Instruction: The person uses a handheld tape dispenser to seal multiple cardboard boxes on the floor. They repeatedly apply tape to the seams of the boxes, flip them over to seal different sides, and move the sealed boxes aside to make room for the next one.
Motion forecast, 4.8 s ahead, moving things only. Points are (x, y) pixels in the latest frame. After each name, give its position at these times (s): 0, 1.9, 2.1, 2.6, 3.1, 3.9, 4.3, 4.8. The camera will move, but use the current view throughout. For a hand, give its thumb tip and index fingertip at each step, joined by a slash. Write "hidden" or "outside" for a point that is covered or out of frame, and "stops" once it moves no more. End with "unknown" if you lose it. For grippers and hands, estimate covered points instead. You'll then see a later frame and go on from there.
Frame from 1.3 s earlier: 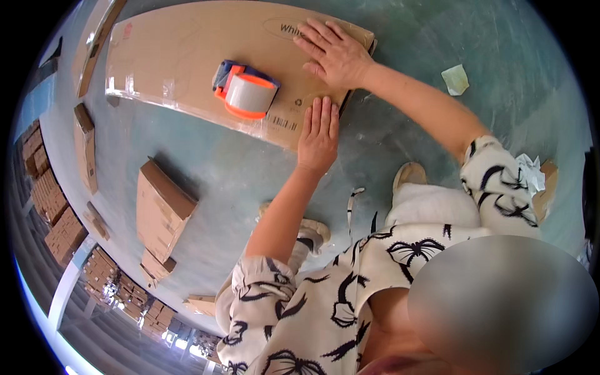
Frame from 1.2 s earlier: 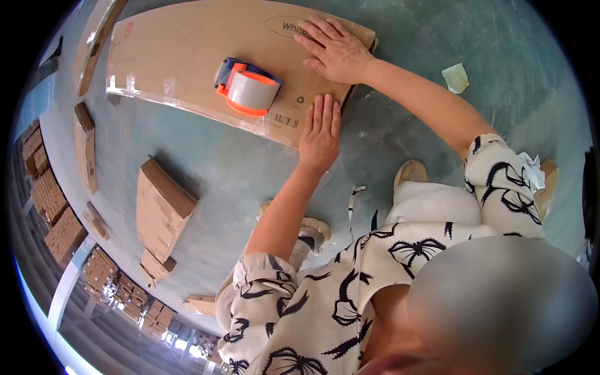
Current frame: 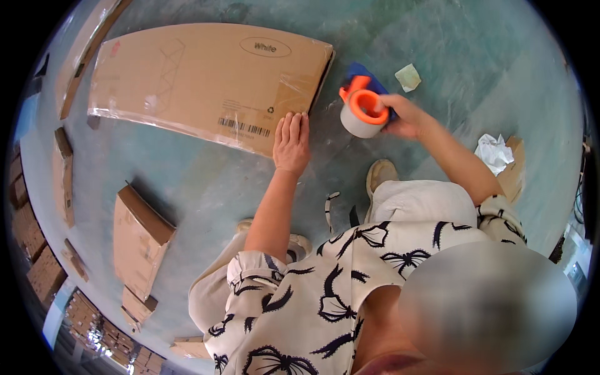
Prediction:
blue and orange tape dispenser: (366, 103) (343, 99) (339, 99) (384, 54) (379, 51) (353, 77) (344, 27) (313, 150)
long flat cardboard box: (208, 84) (216, 80) (222, 77) (229, 69) (237, 64) (244, 58) (244, 39) (239, 47)
left hand: (305, 133)/(306, 113) (304, 133)/(307, 114) (311, 121)/(299, 89) (315, 104)/(291, 78) (314, 98)/(287, 71) (317, 89)/(295, 62) (309, 47)/(293, 19) (297, 42)/(289, 22)
right hand: (374, 102)/(355, 94) (354, 118)/(340, 100) (335, 108)/(331, 91) (389, 48)/(375, 45) (386, 43)/(376, 47) (355, 77)/(344, 64) (346, 22)/(337, 16) (313, 159)/(304, 135)

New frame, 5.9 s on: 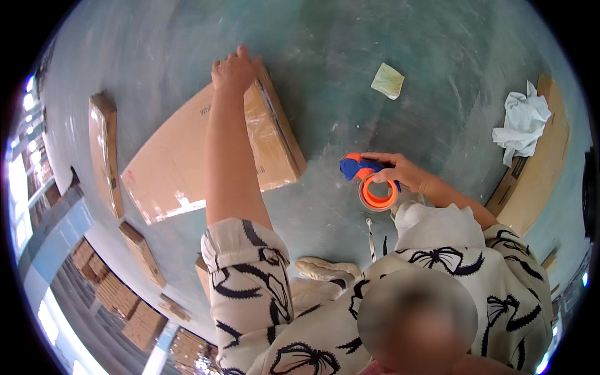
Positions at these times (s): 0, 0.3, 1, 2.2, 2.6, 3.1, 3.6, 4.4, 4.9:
blue and orange tape dispenser: (372, 182) (373, 159) (202, 124) (178, 137) (183, 149) (178, 152) (163, 194) (147, 186) (173, 156)
long flat cardboard box: (211, 150) (204, 156) (208, 143) (205, 134) (230, 137) (227, 129) (217, 137) (209, 139) (218, 124)
left hand: (257, 55)/(245, 50) (281, 95)/(247, 82) (194, 186)/(198, 188) (183, 189)/(203, 198) (202, 183)/(216, 178) (203, 170)/(210, 169) (199, 177)/(203, 174) (202, 180)/(205, 177) (191, 155)/(197, 159)
right hand: (377, 177)/(362, 157) (379, 148)/(363, 141) (199, 120)/(205, 118) (171, 139)/(174, 126) (175, 150)/(178, 140) (169, 153)/(174, 144) (166, 206)/(165, 190) (157, 201)/(158, 180) (179, 168)/(182, 152)

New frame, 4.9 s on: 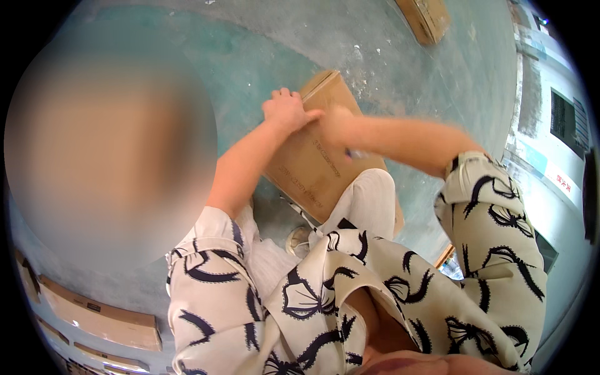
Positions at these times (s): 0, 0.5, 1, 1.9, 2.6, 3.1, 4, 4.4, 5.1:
blue and orange tape dispenser: (351, 145) (365, 92) (310, 126) (358, 61) (357, 68) (378, 95) (396, 103) (423, 143) (378, 146)
long flat cardboard box: (333, 155) (325, 159) (325, 159) (325, 159) (325, 159) (333, 152) (337, 158) (335, 172) (335, 172)
left hand: (315, 117)/(292, 96) (310, 130)/(319, 131) (254, 126)/(267, 128) (247, 195)/(250, 202) (254, 130)/(227, 124) (320, 95)/(307, 82) (356, 101)/(342, 100) (380, 111)/(370, 104) (264, 162)/(252, 157)
right hand: (344, 157)/(342, 142) (384, 99)/(344, 68) (341, 130)/(299, 113) (372, 59)/(336, 52) (368, 68)/(333, 55) (387, 100)/(358, 79) (403, 112)/(394, 106) (427, 150)/(418, 132) (386, 151)/(381, 117)

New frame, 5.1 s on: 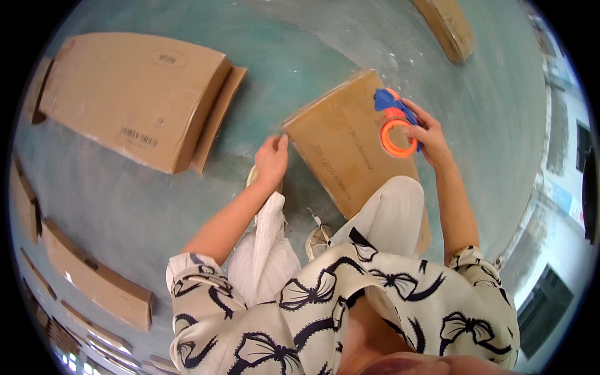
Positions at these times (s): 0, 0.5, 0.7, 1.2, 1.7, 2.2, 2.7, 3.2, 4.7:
blue and orange tape dispenser: (397, 125) (357, 117) (354, 124) (347, 111) (182, 68) (180, 31) (180, 31) (180, 31) (182, 97)
long flat cardboard box: (136, 96) (136, 96) (136, 96) (121, 102) (120, 74) (124, 73) (135, 45) (139, 35) (129, 46)
left hand: (294, 144)/(284, 142) (171, 199)/(163, 193) (136, 204)/(126, 197) (157, 153)/(155, 123) (136, 112)/(135, 87) (136, 117)/(134, 90) (139, 79)/(142, 61) (164, 79)/(159, 50) (176, 76)/(185, 58)
right hand: (403, 129)/(400, 103) (370, 126)/(358, 101) (364, 130)/(358, 106) (351, 124)/(348, 116) (180, 76)/(191, 72) (187, 134)/(188, 93) (215, 74)/(209, 45) (207, 76)/(206, 48) (177, 93)/(199, 86)

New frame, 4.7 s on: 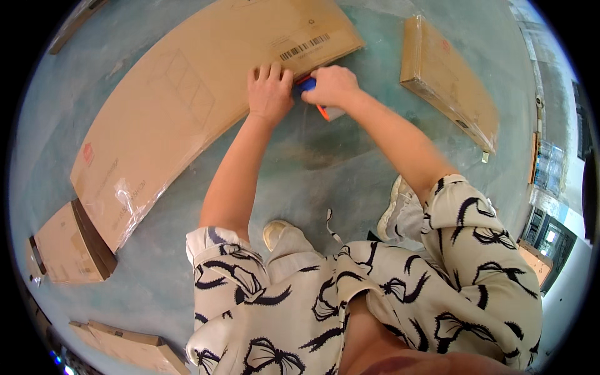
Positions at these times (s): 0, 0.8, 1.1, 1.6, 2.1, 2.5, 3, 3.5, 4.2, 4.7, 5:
blue and orange tape dispenser: (321, 97) (248, 142) (200, 130) (236, 150) (287, 131) (248, 157) (241, 164) (240, 161) (270, 160) (268, 147) (240, 194)
long flat cardboard box: (197, 94) (172, 116) (161, 129) (161, 130) (161, 126) (178, 112) (199, 127) (207, 128) (197, 127) (194, 94) (191, 97)
left hand: (288, 87)/(288, 68) (200, 145)/(188, 128) (194, 149)/(189, 137) (200, 148)/(191, 133) (177, 152)/(147, 151) (118, 230)/(124, 237) (233, 197)/(204, 184) (229, 192)/(224, 173) (244, 156)/(230, 138) (193, 156)/(173, 150) (194, 187)/(217, 184)
right hand: (310, 97)/(317, 84) (236, 142)/(249, 111) (187, 136)/(203, 108) (219, 153)/(237, 132) (282, 115)/(287, 105) (242, 138)/(242, 131) (231, 163)/(238, 130) (249, 176)/(238, 138) (263, 165)/(256, 139) (270, 121)/(267, 129) (260, 191)/(219, 164)

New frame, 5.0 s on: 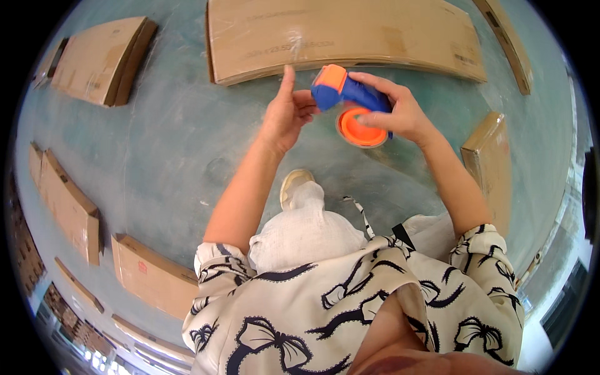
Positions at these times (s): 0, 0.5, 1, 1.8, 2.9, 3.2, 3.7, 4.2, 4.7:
blue and orange tape dispenser: (354, 106) (367, 80) (356, 68) (320, 67) (471, 86) (479, 86) (476, 172) (392, 78) (326, 66)
long flat cardboard box: (347, 33) (347, 33) (347, 33) (325, 35) (309, 45) (320, 33) (316, 32) (276, 70) (257, 75)
left hand: (301, 80)/(319, 94) (212, 87)/(215, 93) (219, 83)/(217, 81) (207, 70)/(180, 85) (188, 76)/(169, 69) (394, 79)/(408, 61) (443, 89)/(433, 78) (366, 153)/(370, 148) (352, 150)/(349, 145)
right hand: (364, 120)/(353, 77) (388, 98)/(360, 72) (375, 87)/(348, 63) (313, 85)/(301, 75) (477, 110)/(465, 81) (473, 101)/(470, 82) (469, 179)/(484, 167) (395, 82)/(384, 58) (403, 86)/(395, 88)

